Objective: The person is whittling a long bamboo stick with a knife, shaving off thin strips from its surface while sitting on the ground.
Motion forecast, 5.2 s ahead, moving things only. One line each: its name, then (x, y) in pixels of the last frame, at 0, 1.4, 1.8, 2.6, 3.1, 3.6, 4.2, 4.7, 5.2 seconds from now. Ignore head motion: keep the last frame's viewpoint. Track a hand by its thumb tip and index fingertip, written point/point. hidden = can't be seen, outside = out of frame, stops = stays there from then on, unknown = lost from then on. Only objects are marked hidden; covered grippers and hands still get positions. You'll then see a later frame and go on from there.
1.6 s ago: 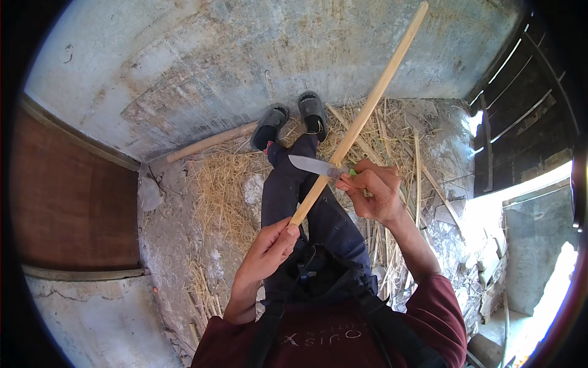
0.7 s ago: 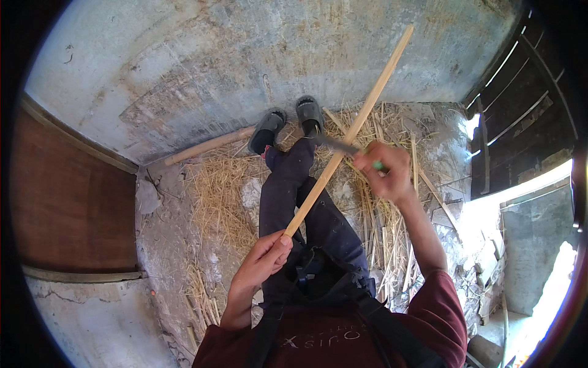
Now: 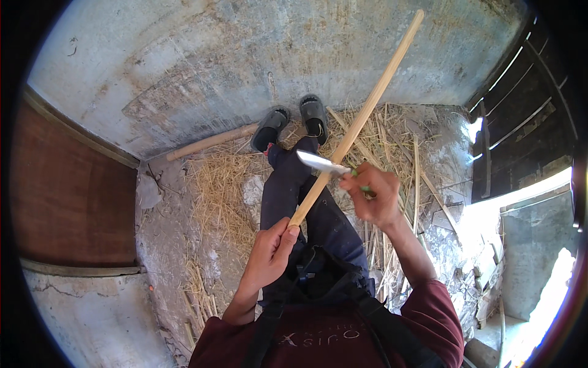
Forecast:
long bamboo stick: (352, 134) (355, 133) (355, 122) (358, 128) (353, 125) (342, 123) (364, 123) (352, 123) (356, 130)
knife with green handle: (334, 168) (306, 201) (301, 212) (307, 210) (337, 173) (365, 158) (307, 212) (346, 172) (310, 208)
left hand: (297, 226)/(291, 243) (294, 220)/(293, 240) (294, 217)/(293, 238) (292, 218)/(293, 240) (286, 222)/(284, 245) (287, 215)/(288, 232) (300, 217)/(302, 234) (292, 223)/(293, 239) (294, 221)/(296, 239)
right hand: (337, 188)/(344, 185) (318, 212)/(324, 209) (313, 223)/(322, 219) (319, 218)/(327, 214) (350, 185)/(360, 185) (366, 174)/(373, 177) (316, 222)/(327, 217) (349, 183)/(355, 185) (321, 217)/(332, 216)

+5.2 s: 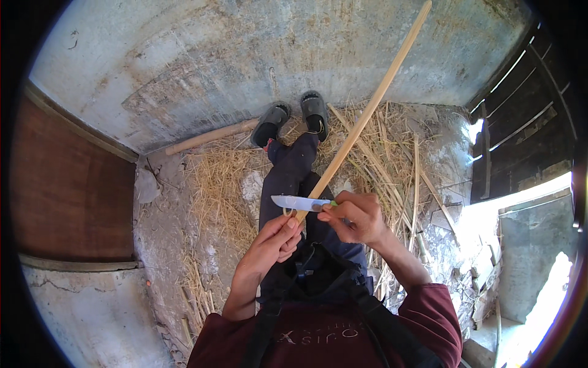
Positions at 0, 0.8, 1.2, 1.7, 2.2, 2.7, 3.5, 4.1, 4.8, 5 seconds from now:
long bamboo stick: (358, 127) (344, 138) (316, 139) (277, 176) (317, 179) (323, 173) (229, 85) (220, 64) (223, 103) (236, 103)
knife with green handle: (311, 204) (365, 141) (386, 139) (430, 147) (330, 167) (311, 183) (215, 120) (233, 124) (195, 134) (218, 136)
left hand: (294, 217)/(296, 235) (287, 224)/(287, 239) (277, 214)/(277, 223) (267, 202)/(262, 203) (310, 196)/(310, 195) (319, 196)/(318, 196) (215, 123)/(256, 134) (234, 130)/(273, 135) (245, 129)/(223, 146) (270, 139)/(244, 155)
right hand: (322, 214)/(333, 212) (368, 148)/(376, 150) (386, 151)/(392, 145) (429, 152)/(440, 142) (336, 189)/(350, 176) (319, 208)/(330, 193) (297, 200)/(291, 175) (321, 173)/(313, 168) (352, 206)/(346, 199) (347, 210)/(342, 191)

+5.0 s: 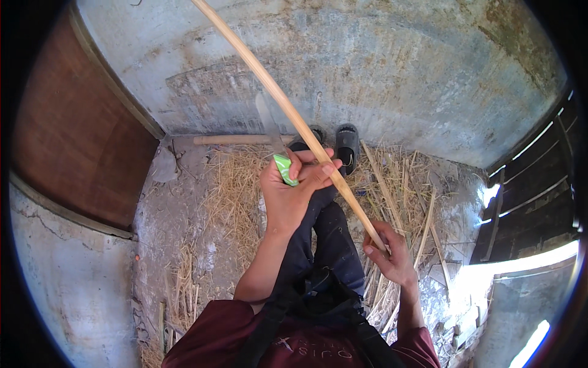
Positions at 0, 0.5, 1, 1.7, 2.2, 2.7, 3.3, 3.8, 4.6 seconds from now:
long bamboo stick: (299, 122) (338, 148) (326, 158) (317, 159) (316, 159) (324, 160) (333, 159) (337, 158) (339, 156)
knife with green handle: (278, 149) (309, 186) (342, 234) (346, 235) (344, 236) (349, 232) (353, 231) (353, 230) (354, 225)
left hand: (325, 166)/(298, 174) (311, 198)/(317, 206) (335, 244)/(328, 237) (340, 249)/(328, 238) (345, 246)/(322, 236) (346, 241)/(325, 234) (351, 237)/(326, 234) (351, 236)/(327, 232) (351, 230)/(322, 228)
right hand: (368, 244)/(367, 227) (374, 234)/(356, 233) (367, 246)/(351, 250) (361, 251)/(350, 255) (359, 255)/(350, 254) (362, 253)/(353, 258) (364, 253)/(356, 260) stops

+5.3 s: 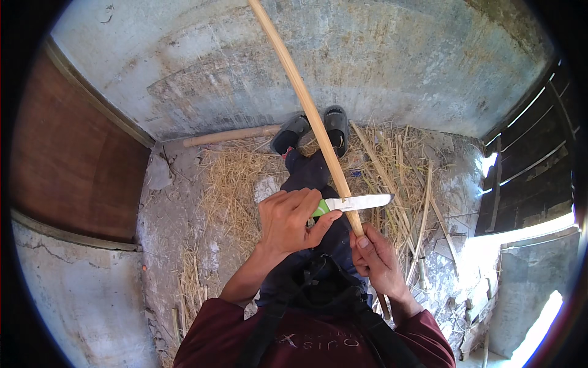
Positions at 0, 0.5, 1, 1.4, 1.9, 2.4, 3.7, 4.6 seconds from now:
long bamboo stick: (320, 132) (304, 136) (325, 136) (309, 139) (313, 141) (321, 139) (325, 135) (301, 141)
knife with green handle: (340, 204) (283, 149) (306, 201) (330, 223) (333, 221) (333, 211) (338, 214) (248, 137)
left hand: (339, 211)/(313, 208) (292, 171)/(276, 171) (303, 208)/(286, 210) (329, 230)/(308, 221) (332, 227)/(310, 220) (333, 217)/(307, 211) (339, 220)/(307, 211) (255, 152)/(250, 155)
right hand: (360, 236)/(351, 245) (355, 250)/(347, 260) (364, 231)/(354, 249) (358, 236)/(347, 254) (360, 240)/(351, 258) (365, 240)/(356, 259) (366, 241)/(353, 260) (364, 258)/(357, 274)

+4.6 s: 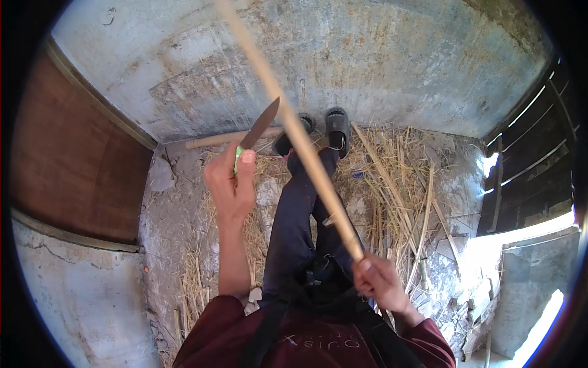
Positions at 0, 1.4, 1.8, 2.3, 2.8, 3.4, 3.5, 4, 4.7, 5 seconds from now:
long bamboo stick: (301, 143) (313, 140) (317, 138) (320, 136) (319, 135) (284, 139) (285, 137) (285, 131) (283, 134) (279, 133)
knife with green handle: (250, 139) (331, 211) (332, 209) (335, 208) (336, 210) (331, 216) (330, 214) (328, 210) (318, 213) (321, 209)
left hand: (256, 153)/(251, 157) (331, 217)/(304, 208) (333, 216)/(304, 206) (337, 216)/(307, 205) (338, 216)/(309, 204) (336, 188)/(315, 201) (337, 183)/(316, 200) (325, 176)/(312, 197) (321, 188)/(311, 202) (329, 194)/(324, 200)
right hand: (364, 256)/(357, 273) (361, 242)/(354, 263) (363, 243)/(354, 263) (364, 244)/(355, 264) (364, 244)/(356, 262) (349, 241)/(348, 255) (348, 239)/(348, 252) (347, 236)/(348, 245) (350, 231)/(345, 243) (345, 231)/(341, 242)

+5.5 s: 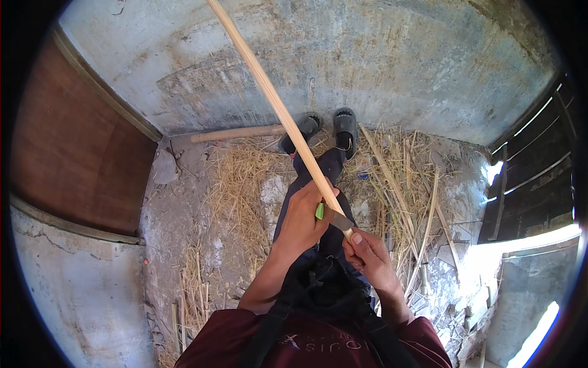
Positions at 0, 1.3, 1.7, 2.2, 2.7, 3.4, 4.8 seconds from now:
long bamboo stick: (294, 132) (313, 132) (300, 132) (310, 131) (321, 127) (305, 132) (239, 146)
knife with green handle: (332, 216) (340, 218) (335, 217) (334, 207) (340, 201) (245, 168) (248, 176)
left hand: (338, 191)/(326, 202) (347, 188)/(333, 201) (349, 188)/(335, 203) (323, 167)/(320, 178) (324, 158)/(325, 175) (258, 158)/(264, 178) (244, 182)/(236, 186)
right hand: (355, 233)/(349, 256) (361, 238)/(352, 254) (355, 238)/(350, 251) (359, 232)/(350, 248) (366, 230)/(355, 249) (369, 240)/(368, 252) (337, 201)/(338, 176)

